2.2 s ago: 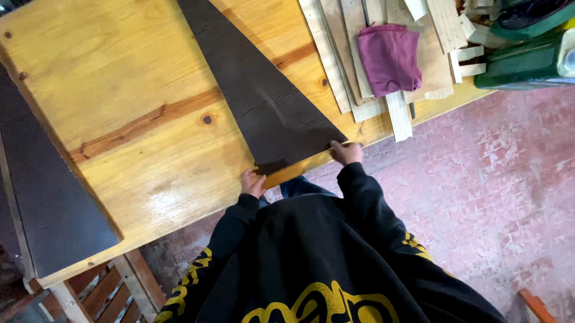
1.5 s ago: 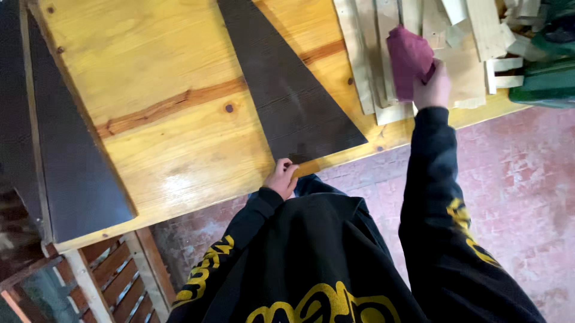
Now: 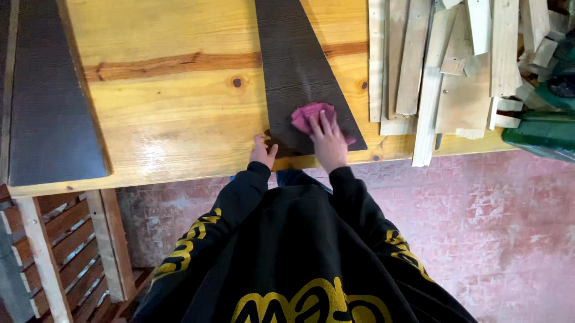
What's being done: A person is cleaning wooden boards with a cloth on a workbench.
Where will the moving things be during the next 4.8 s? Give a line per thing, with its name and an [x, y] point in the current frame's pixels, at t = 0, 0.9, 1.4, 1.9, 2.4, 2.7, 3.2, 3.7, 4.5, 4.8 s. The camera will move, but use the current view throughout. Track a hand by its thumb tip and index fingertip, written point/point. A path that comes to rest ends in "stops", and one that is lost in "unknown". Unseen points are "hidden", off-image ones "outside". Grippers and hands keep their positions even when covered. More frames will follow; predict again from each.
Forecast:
pink cloth: [316, 120] [332, 127] [331, 123] [330, 115] [318, 113] [335, 109] [330, 101] [314, 106] [283, 117] [295, 120]
left hand: [275, 145]/[265, 136] [276, 148]/[267, 135] [276, 148]/[268, 134] [280, 159]/[269, 133] [280, 158]/[270, 133] [279, 159]/[270, 134] [276, 160]/[271, 136] [267, 158]/[268, 137] [257, 152]/[263, 138] [250, 155]/[258, 139]
right hand: [311, 135]/[313, 115] [329, 137]/[329, 121] [324, 133]/[326, 117] [314, 127]/[330, 107] [307, 131]/[318, 109] [313, 134]/[326, 109] [319, 124]/[317, 105] [298, 128]/[301, 107] [265, 137]/[272, 119] [271, 139]/[282, 122]

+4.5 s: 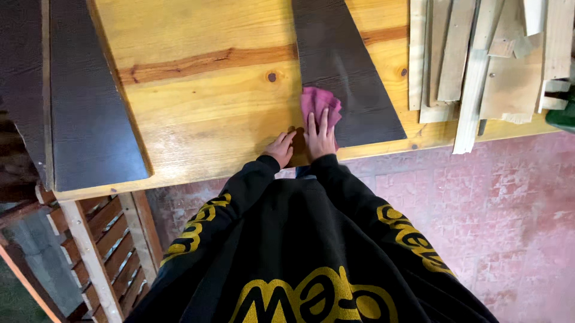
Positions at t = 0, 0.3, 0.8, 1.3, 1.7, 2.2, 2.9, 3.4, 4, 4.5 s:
dark brown triangular board: [335, 65] [336, 63] [334, 64] [329, 57] [329, 53] [331, 53] [330, 54] stops
pink cloth: [321, 108] [335, 111] [331, 104] [333, 89] [324, 84] [340, 76] [358, 83] [363, 88] [355, 80] [353, 64]
left hand: [293, 146]/[299, 131] [287, 149]/[295, 132] [286, 145]/[291, 128] [294, 146]/[296, 125] [305, 149]/[303, 127] [308, 149]/[304, 128] [306, 145]/[304, 122] [303, 142]/[302, 119] stops
right hand: [304, 130]/[312, 112] [311, 132]/[323, 114] [310, 129]/[319, 107] [309, 119]/[322, 92] [311, 114]/[315, 89] [331, 106]/[331, 81] [348, 110]/[351, 90] [345, 117]/[351, 97] [350, 104]/[347, 87] [353, 89]/[346, 71]

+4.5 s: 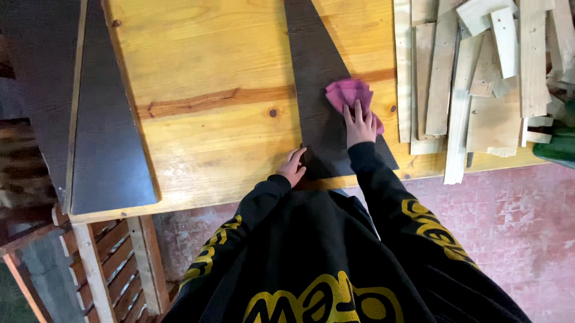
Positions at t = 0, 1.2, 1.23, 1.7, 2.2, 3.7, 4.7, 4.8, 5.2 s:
pink cloth: [350, 99] [334, 87] [330, 86] [336, 77] [327, 76] [313, 76] [322, 65] [319, 60] [324, 68]
left hand: [305, 166]/[307, 148] [305, 163]/[303, 143] [305, 162]/[302, 143] [304, 161]/[300, 153] stops
right hand: [351, 121]/[343, 105] [336, 116]/[328, 97] [334, 114]/[326, 95] [326, 105]/[332, 88] [318, 104]/[321, 88] [301, 104]/[306, 84] [330, 91]/[320, 74] [329, 87]/[318, 72] [331, 89]/[322, 77]

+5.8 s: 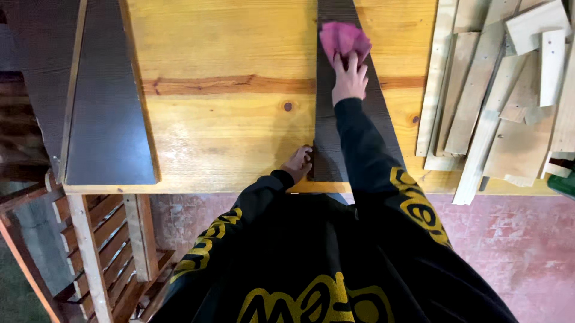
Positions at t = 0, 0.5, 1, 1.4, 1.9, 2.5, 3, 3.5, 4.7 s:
pink cloth: [344, 42] [345, 31] [342, 26] [340, 31] [342, 23] [341, 8] [341, 6] [337, 1] outside
left hand: [311, 164]/[312, 150] [309, 162]/[310, 148] [307, 160]/[307, 146] [306, 160]/[306, 145] [304, 161]/[303, 147] [307, 149]/[305, 134] [327, 107]/[319, 79] [328, 99]/[319, 68] [328, 106]/[321, 69]
right hand: [345, 79]/[339, 54] [346, 69]/[340, 42] [336, 60]/[334, 38] [326, 65]/[330, 43] [327, 57]/[333, 38] [329, 45]/[333, 25] [332, 43]/[336, 22] [331, 38]/[331, 19] [338, 11]/outside

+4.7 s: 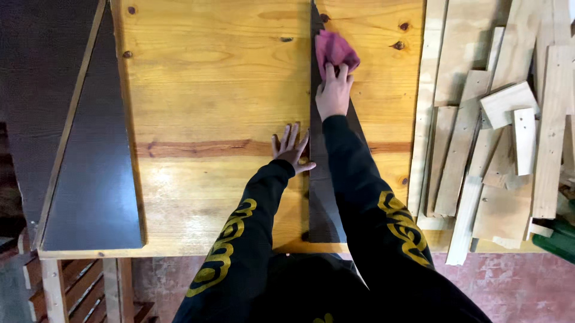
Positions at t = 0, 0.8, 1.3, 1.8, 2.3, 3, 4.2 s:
pink cloth: [335, 52] [319, 28] [319, 16] [327, 13] [363, 127] [276, 243] [41, 230]
left hand: [316, 165]/[310, 131] [315, 165]/[309, 131] [314, 165]/[307, 130] [315, 166]/[309, 132] [331, 174]/[318, 140] [264, 226]/[259, 206] [62, 226]/[80, 216]
right hand: [324, 85]/[326, 63] [314, 61]/[311, 45] [316, 53]/[313, 35] [318, 49]/[319, 32] [352, 155]/[357, 148] [294, 263]/[287, 253] outside/[38, 203]

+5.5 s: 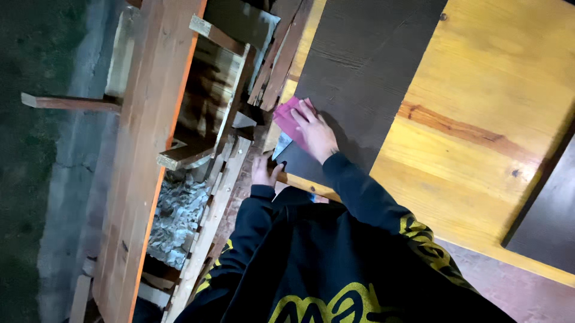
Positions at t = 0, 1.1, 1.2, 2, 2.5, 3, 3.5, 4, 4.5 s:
pink cloth: [293, 118] [290, 148] [283, 157] [285, 159] [293, 137] [300, 92] [302, 91] [310, 90] [316, 97]
left hand: [282, 162]/[271, 152] [278, 159]/[272, 162] [278, 161]/[269, 169] [275, 162]/[272, 159] [284, 157]/[271, 142] [301, 134]/[278, 112] [306, 131]/[282, 110] stops
right hand: [295, 126]/[290, 110] [305, 157]/[290, 142] [299, 162]/[282, 150] [301, 167]/[285, 149] [313, 145]/[286, 130] [303, 110]/[300, 97] [313, 115]/[295, 96] [319, 111]/[305, 91] [320, 116]/[312, 98]

